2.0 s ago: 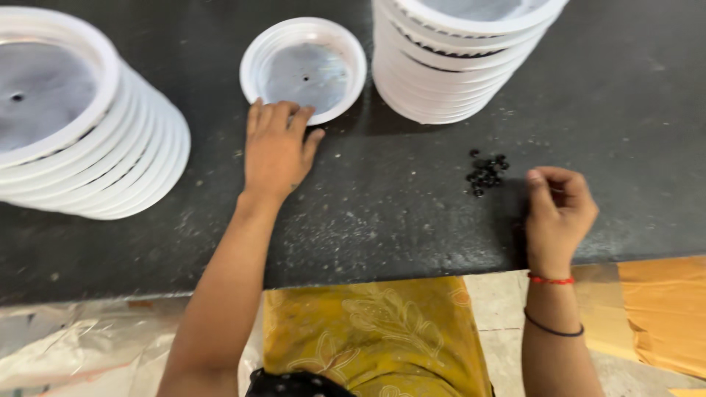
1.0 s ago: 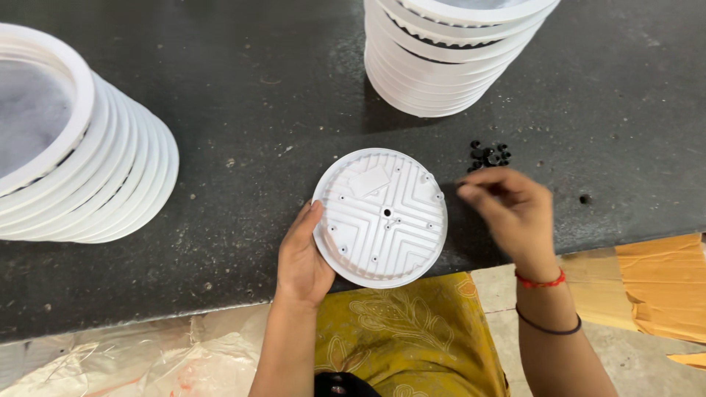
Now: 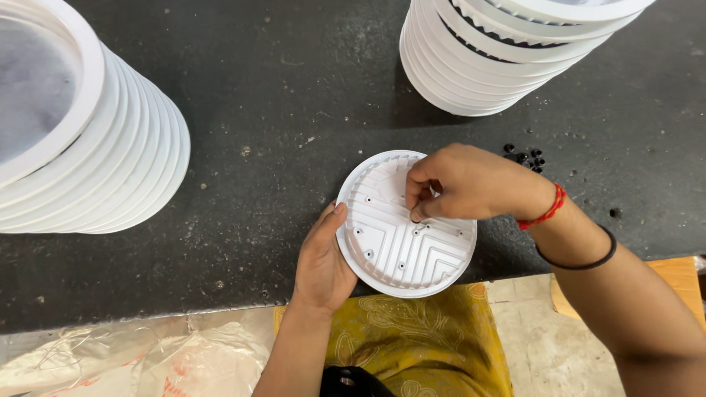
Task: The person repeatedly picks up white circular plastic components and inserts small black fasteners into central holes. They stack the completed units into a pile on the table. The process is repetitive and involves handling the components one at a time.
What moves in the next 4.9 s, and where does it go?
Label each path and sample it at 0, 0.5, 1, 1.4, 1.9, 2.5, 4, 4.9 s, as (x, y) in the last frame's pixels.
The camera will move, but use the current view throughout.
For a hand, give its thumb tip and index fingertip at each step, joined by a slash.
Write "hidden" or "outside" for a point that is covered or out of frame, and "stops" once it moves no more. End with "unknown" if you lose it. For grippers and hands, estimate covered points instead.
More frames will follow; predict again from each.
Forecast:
white round plastic housing: (407, 224) (407, 227) (414, 233) (392, 234) outside outside outside outside
white round plastic housing: (563, 6) (563, 6) (563, 6) (563, 6) (563, 6) (563, 6) hidden (405, 227)
small black fastener: (417, 218) (417, 222) (425, 227) (407, 236) hidden hidden hidden hidden
left hand: (339, 207)/(366, 191) (339, 207)/(366, 196) (347, 215)/(369, 198) (327, 242)/(339, 208) outside outside outside (340, 204)/(361, 188)
right hand: (415, 219)/(418, 208) (419, 220)/(420, 208) (482, 200)/(490, 198) (473, 209)/(476, 207) (471, 207)/(475, 205) (468, 212)/(474, 207) (531, 189)/(548, 169) (568, 186)/(575, 182)

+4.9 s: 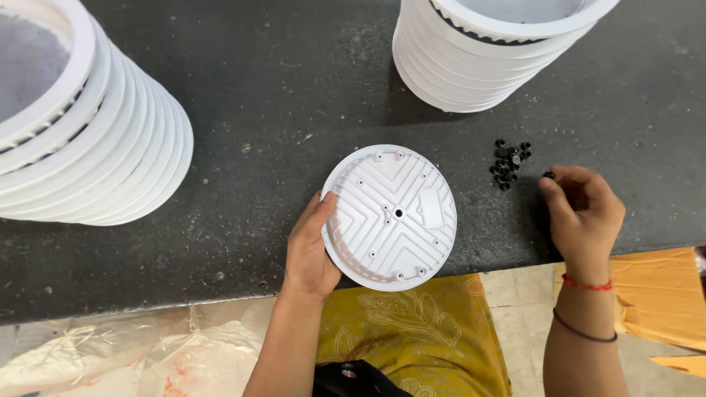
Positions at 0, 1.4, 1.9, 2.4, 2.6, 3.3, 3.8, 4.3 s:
white round plastic housing: (389, 217) (384, 221) (379, 216) (376, 217) (372, 221) stops
small black fastener: (548, 175) (397, 216) (395, 212) (394, 213) (392, 215) (389, 216) stops
right hand: (547, 180)/(554, 176) (406, 217)/(400, 210) (396, 211)/(396, 203) (397, 212)/(401, 201) (401, 215)/(404, 204) (394, 258)/(394, 215) (392, 258)/(392, 222) (393, 262)/(390, 225)

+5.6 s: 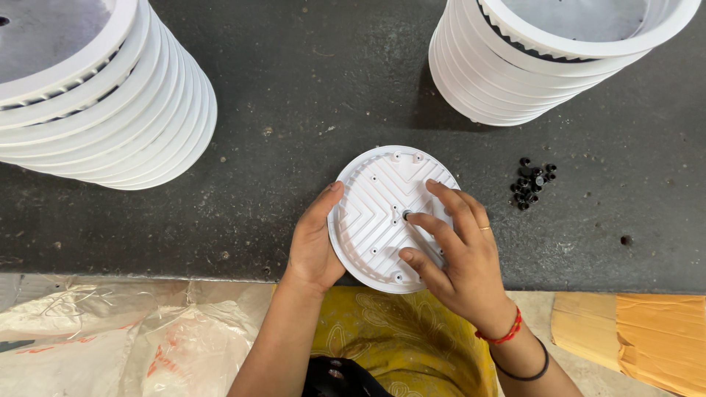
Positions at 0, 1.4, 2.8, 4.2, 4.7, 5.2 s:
white round plastic housing: (395, 219) (397, 214) (331, 114) (316, 52) stops
white round plastic housing: (585, 13) (585, 13) (585, 13) outside (400, 112) (412, 219)
small black fastener: hidden hidden hidden hidden (518, 196) (495, 202)
left hand: (335, 186)/(368, 179) (332, 180)/(368, 174) (319, 150)/(314, 128) (565, 37)/(566, 7) (277, 111)/(322, 70) (350, 188)/(372, 181)
right hand: (401, 253)/(412, 220) (405, 265)/(410, 226) (427, 254)/(440, 240) (505, 204)/(530, 201) (514, 203)/(529, 197) (502, 206)/(499, 198)

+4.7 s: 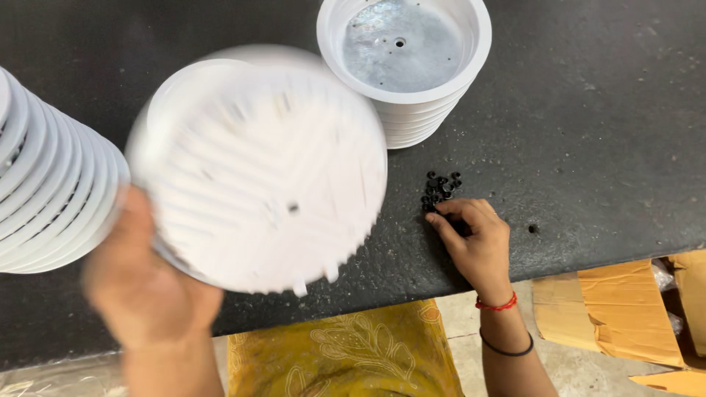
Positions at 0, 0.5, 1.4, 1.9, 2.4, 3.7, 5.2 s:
white round plastic housing: (259, 171) (343, 249) (343, 248) (342, 247) (342, 250) (221, 97) (225, 113)
white round plastic housing: (404, 39) (404, 39) (404, 39) (404, 39) (404, 39) (404, 39) (455, 13)
small black fastener: (434, 210) (411, 220) (350, 242) (348, 242) (347, 244) hidden hidden
left hand: (137, 193)/(192, 146) (279, 230)/(303, 219) (282, 230)/(307, 218) (279, 229)/(307, 217) (279, 231)/(307, 218) (249, 152)/(250, 132) (410, 63)/(405, 40)
right hand: (432, 216)/(443, 209) (417, 222)/(413, 215) (354, 239)/(350, 234) (348, 241)/(350, 234) (356, 244)/(361, 236) (386, 228)/(390, 223) (459, 199)/(471, 189)

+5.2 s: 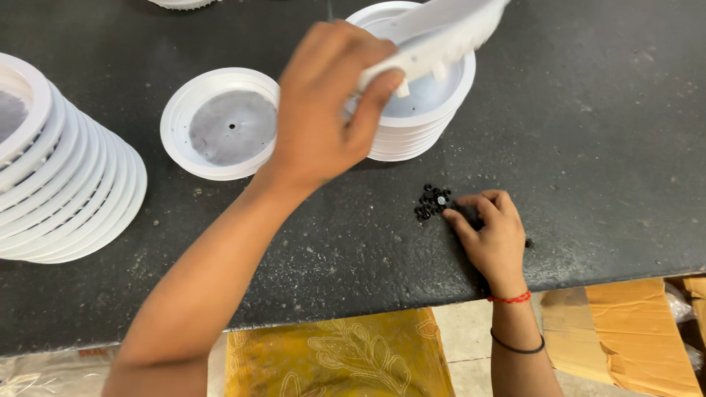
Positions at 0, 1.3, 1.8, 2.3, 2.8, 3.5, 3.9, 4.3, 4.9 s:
white round plastic housing: (430, 42) (344, 247) (340, 246) (340, 248) (341, 246) (211, 86) (226, 103) stops
small black fastener: (450, 206) (344, 241) (342, 238) (341, 240) (346, 241) hidden hidden hidden hidden
left hand: (389, 82)/(385, 63) (284, 232)/(303, 219) (277, 230)/(301, 220) (278, 229)/(302, 220) (282, 234)/(299, 220) (218, 121)/(206, 103) (241, 141)/(242, 117) (249, 149)/(250, 127) (245, 150)/(258, 129)
right hand: (450, 212)/(462, 203) (349, 241)/(345, 234) (341, 236)/(345, 231) (346, 241)/(349, 231) (472, 208)/(477, 205) (457, 210)/(463, 209) (452, 209)/(458, 206) stops

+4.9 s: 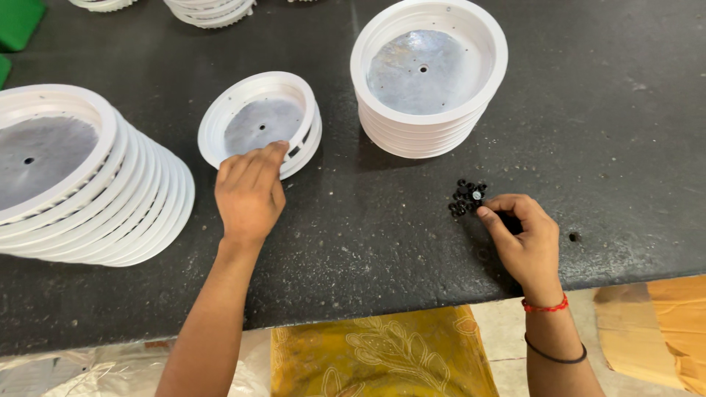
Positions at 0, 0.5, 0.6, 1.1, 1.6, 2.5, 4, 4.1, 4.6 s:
white round plastic housing: (429, 61) (429, 61) (429, 61) (429, 61) (428, 62) (367, 260) stops
small black fastener: hidden hidden hidden hidden (474, 207) (503, 201) (373, 254) stops
left hand: (272, 165)/(283, 143) (279, 169)/(292, 152) (283, 170)/(295, 152) (393, 159)/(390, 130) (422, 128)/(424, 113) (306, 248)/(325, 233) stops
right hand: (484, 210)/(492, 208) (496, 206)/(503, 185) (488, 209)/(496, 182) (475, 213)/(487, 201) (475, 213)/(483, 204) (511, 204)/(509, 196) (375, 249)/(375, 245) stops

